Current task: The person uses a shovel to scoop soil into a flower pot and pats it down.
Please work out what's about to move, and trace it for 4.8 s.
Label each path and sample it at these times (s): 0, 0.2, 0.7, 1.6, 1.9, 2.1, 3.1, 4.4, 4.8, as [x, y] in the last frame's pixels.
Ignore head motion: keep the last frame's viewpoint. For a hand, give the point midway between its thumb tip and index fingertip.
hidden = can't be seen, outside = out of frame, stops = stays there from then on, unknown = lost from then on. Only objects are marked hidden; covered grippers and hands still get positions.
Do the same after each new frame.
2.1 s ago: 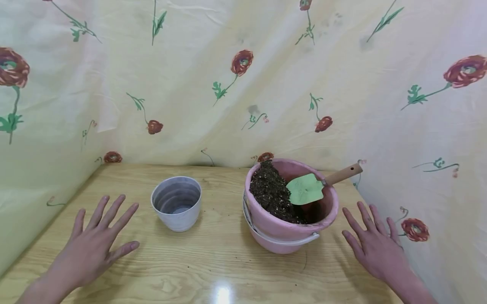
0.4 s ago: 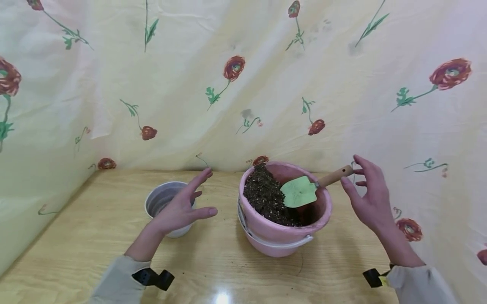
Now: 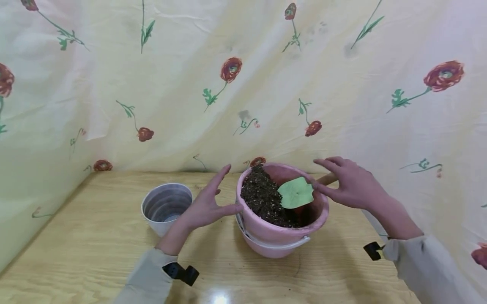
green hand shovel with wooden handle: [308, 189] [309, 189] [308, 191] [297, 193] [296, 194] [291, 197] [281, 201] [285, 197] [290, 197]
left hand: [244, 185] [256, 185] [265, 187] stops
right hand: [323, 175] [321, 181] [322, 192] [310, 194] [310, 195] [305, 198] [296, 210] [297, 202] [303, 200]

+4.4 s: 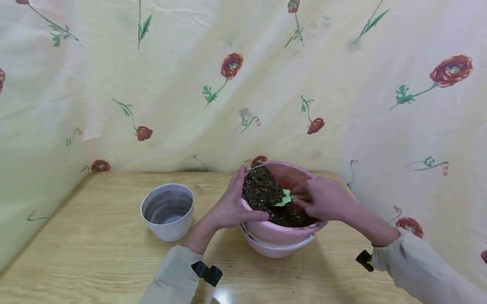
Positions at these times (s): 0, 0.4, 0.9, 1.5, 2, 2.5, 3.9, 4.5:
green hand shovel with wooden handle: [288, 198] [294, 197] [299, 192] [299, 184] [284, 178] [256, 178] [195, 169] [189, 180]
left hand: [262, 188] [263, 187] [262, 187] [259, 185] [237, 185] [212, 189] [170, 195] [171, 198]
right hand: [302, 203] [308, 200] [314, 196] [314, 186] [300, 183] [274, 186] [213, 172] [211, 178]

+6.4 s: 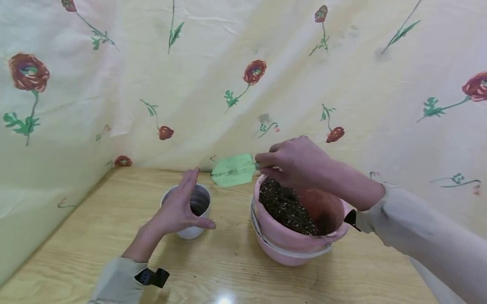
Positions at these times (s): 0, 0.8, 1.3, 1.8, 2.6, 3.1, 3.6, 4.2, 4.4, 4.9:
green hand shovel with wooden handle: [250, 167] [305, 182] [326, 197] [338, 200] [316, 191] [306, 191] [304, 201] stops
left hand: [214, 195] [258, 196] [274, 193] [285, 193] stops
right hand: [275, 170] [324, 186] [344, 201] [358, 209] [338, 198] [326, 194] [319, 201] [318, 203] [317, 201] [315, 200]

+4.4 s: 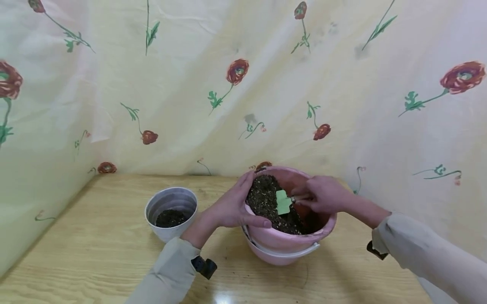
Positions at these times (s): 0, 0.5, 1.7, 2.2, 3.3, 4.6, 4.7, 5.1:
green hand shovel with wooden handle: [288, 202] [288, 199] [300, 187] [301, 180] [275, 176] [209, 174] [206, 175] [198, 180]
right hand: [303, 201] [302, 200] [316, 190] [318, 183] [291, 177] [225, 174] [223, 175] [218, 181]

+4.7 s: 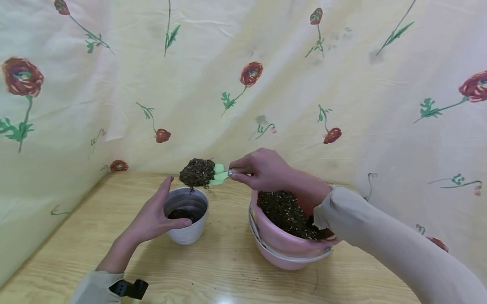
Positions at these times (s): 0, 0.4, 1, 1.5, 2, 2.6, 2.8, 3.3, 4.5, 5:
green hand shovel with wooden handle: [221, 175] [213, 179] [207, 187] [205, 192] [205, 191] [213, 183] [219, 181] [244, 172] [311, 188] [331, 208]
right hand: [238, 176] [232, 181] [226, 189] [226, 189] [227, 187] [236, 180] [243, 178] [270, 169] [329, 192] [349, 214]

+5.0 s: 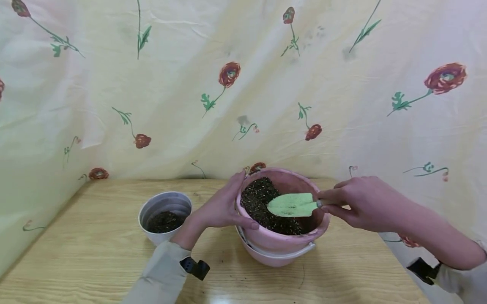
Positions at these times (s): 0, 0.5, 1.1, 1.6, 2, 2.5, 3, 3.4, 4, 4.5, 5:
green hand shovel with wooden handle: [310, 204] [320, 219] [297, 220] [282, 217] [279, 207] [280, 206] [279, 203] [279, 204] [278, 205] [283, 199] [288, 193]
right hand: [327, 209] [347, 226] [323, 227] [300, 226] [295, 214] [295, 207] [293, 201] [293, 202] [293, 206] [297, 200] [302, 195]

